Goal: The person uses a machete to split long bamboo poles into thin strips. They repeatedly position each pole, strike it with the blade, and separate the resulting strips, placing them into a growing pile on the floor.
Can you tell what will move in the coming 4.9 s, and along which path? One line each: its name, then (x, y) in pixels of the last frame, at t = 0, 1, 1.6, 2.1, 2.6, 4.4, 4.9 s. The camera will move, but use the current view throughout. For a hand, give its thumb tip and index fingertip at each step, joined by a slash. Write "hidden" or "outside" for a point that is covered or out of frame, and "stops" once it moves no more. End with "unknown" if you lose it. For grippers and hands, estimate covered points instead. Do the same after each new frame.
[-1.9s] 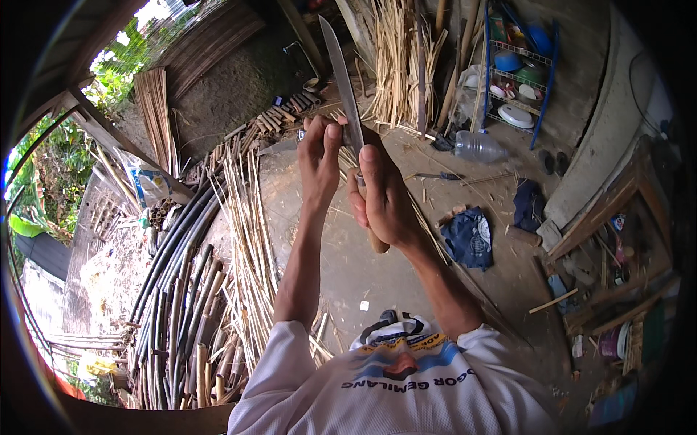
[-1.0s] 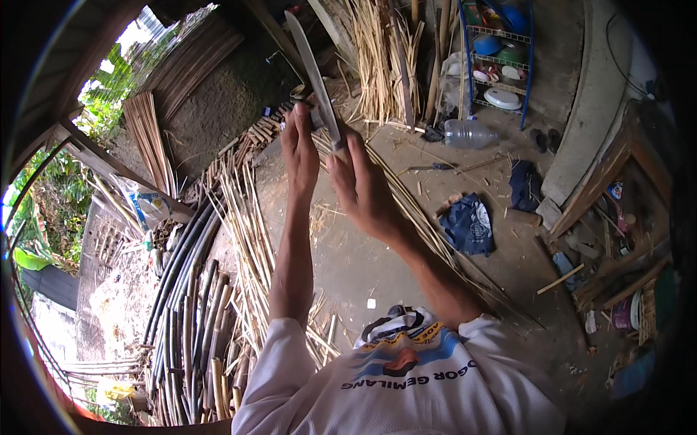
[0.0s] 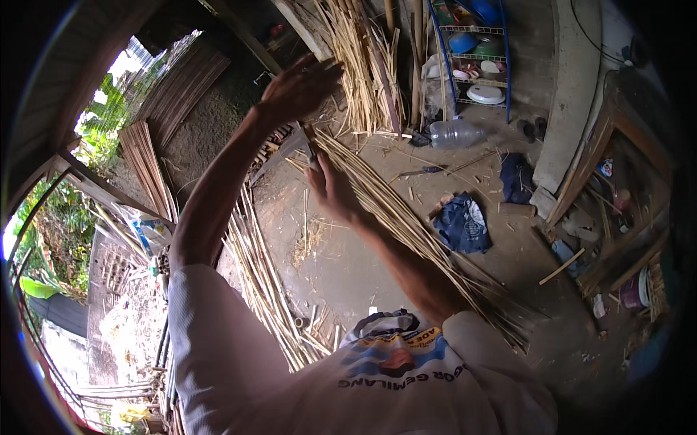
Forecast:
machete with wooden handle: (306, 141) (216, 108) (196, 153) (157, 180) (151, 158) (206, 144) (172, 134)
long dark bamboo pole: (282, 149) (210, 131) (179, 144) (139, 170) (148, 187) (174, 157) (157, 137)
left hand: (328, 92)/(338, 75) (219, 77)/(210, 72) (173, 100)/(164, 100) (116, 145)/(109, 149) (120, 171)/(118, 164) (97, 172)/(94, 178) (136, 117)/(133, 121)
right hand: (307, 174)/(310, 163) (222, 129)/(233, 126) (205, 171)/(214, 165) (181, 184)/(192, 186) (161, 167)/(152, 160) (207, 152)/(214, 151) (180, 140)/(189, 140)

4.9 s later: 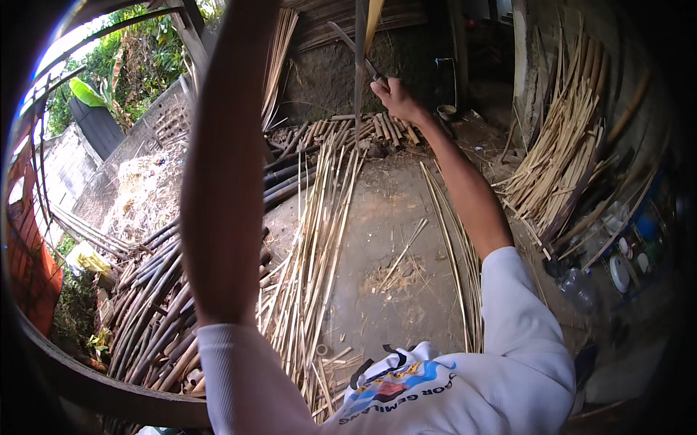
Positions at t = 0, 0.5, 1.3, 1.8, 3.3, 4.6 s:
machete with wooden handle: (366, 63) (434, 67) (498, 76) (539, 84) (409, 50) (426, 24)
long dark bamboo pole: (362, 54) (424, 65) (410, 82) (390, 96) (383, 70) (398, 52)
left hand: outside outside outside (234, 36)/(237, 40) outside outside
right hand: (374, 86)/(386, 96) (433, 89)/(444, 98) (499, 71)/(503, 68) (527, 95)/(526, 96) (414, 70)/(423, 70) (421, 28)/(427, 24)

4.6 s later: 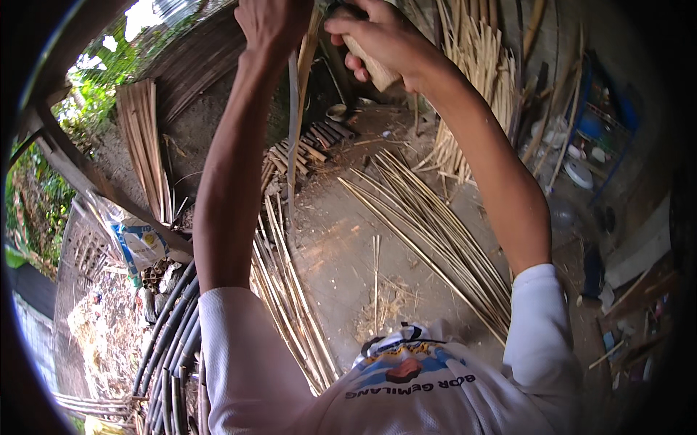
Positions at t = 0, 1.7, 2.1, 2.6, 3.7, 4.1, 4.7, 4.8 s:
machete with wooden handle: (337, 13) (354, 139) (353, 109) (351, 61) (244, 279) (258, 290) (270, 261) (280, 234)
long dark bamboo pole: (297, 82) hidden hidden (309, 142) (230, 266) (243, 261) (268, 252) (274, 225)
right hand: (334, 22)/(335, 14) (300, 124)/(302, 123) (351, 49)/(351, 52) (325, 46)/(331, 57) (285, 280)/(289, 279) (295, 288)/(299, 285) (302, 267)/(304, 269) (300, 248)/(304, 248)

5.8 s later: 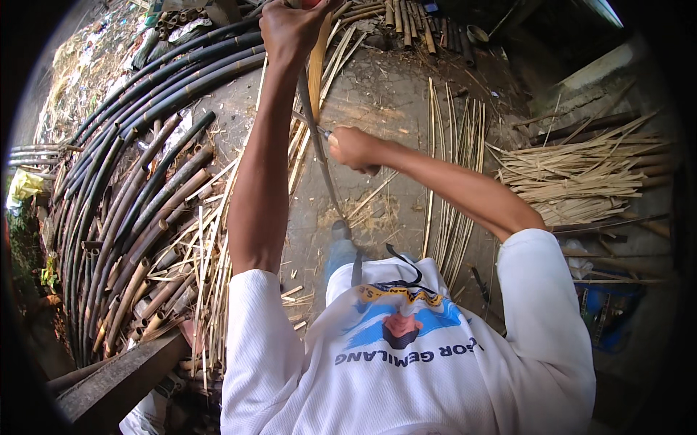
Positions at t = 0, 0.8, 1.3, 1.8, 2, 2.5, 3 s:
machete with wooden handle: (319, 129) (321, 157) (336, 123) (337, 121) (335, 142) (331, 140) (343, 155)
long dark bamboo pole: (310, 109) (336, 127) (341, 113) (336, 122) (338, 125) (337, 123) (350, 131)
left hand: outside/(318, 7) outside (339, 72)/(329, 73) (337, 66)/(325, 69) (337, 66)/(324, 69) (338, 68)/(327, 71) (359, 57)/(343, 58)
right hand: (339, 144)/(343, 148) (330, 175)/(337, 176) (345, 144)/(352, 148) (350, 134)/(356, 135) (353, 153)/(360, 152) (349, 155)/(351, 156) (359, 171)/(365, 171)

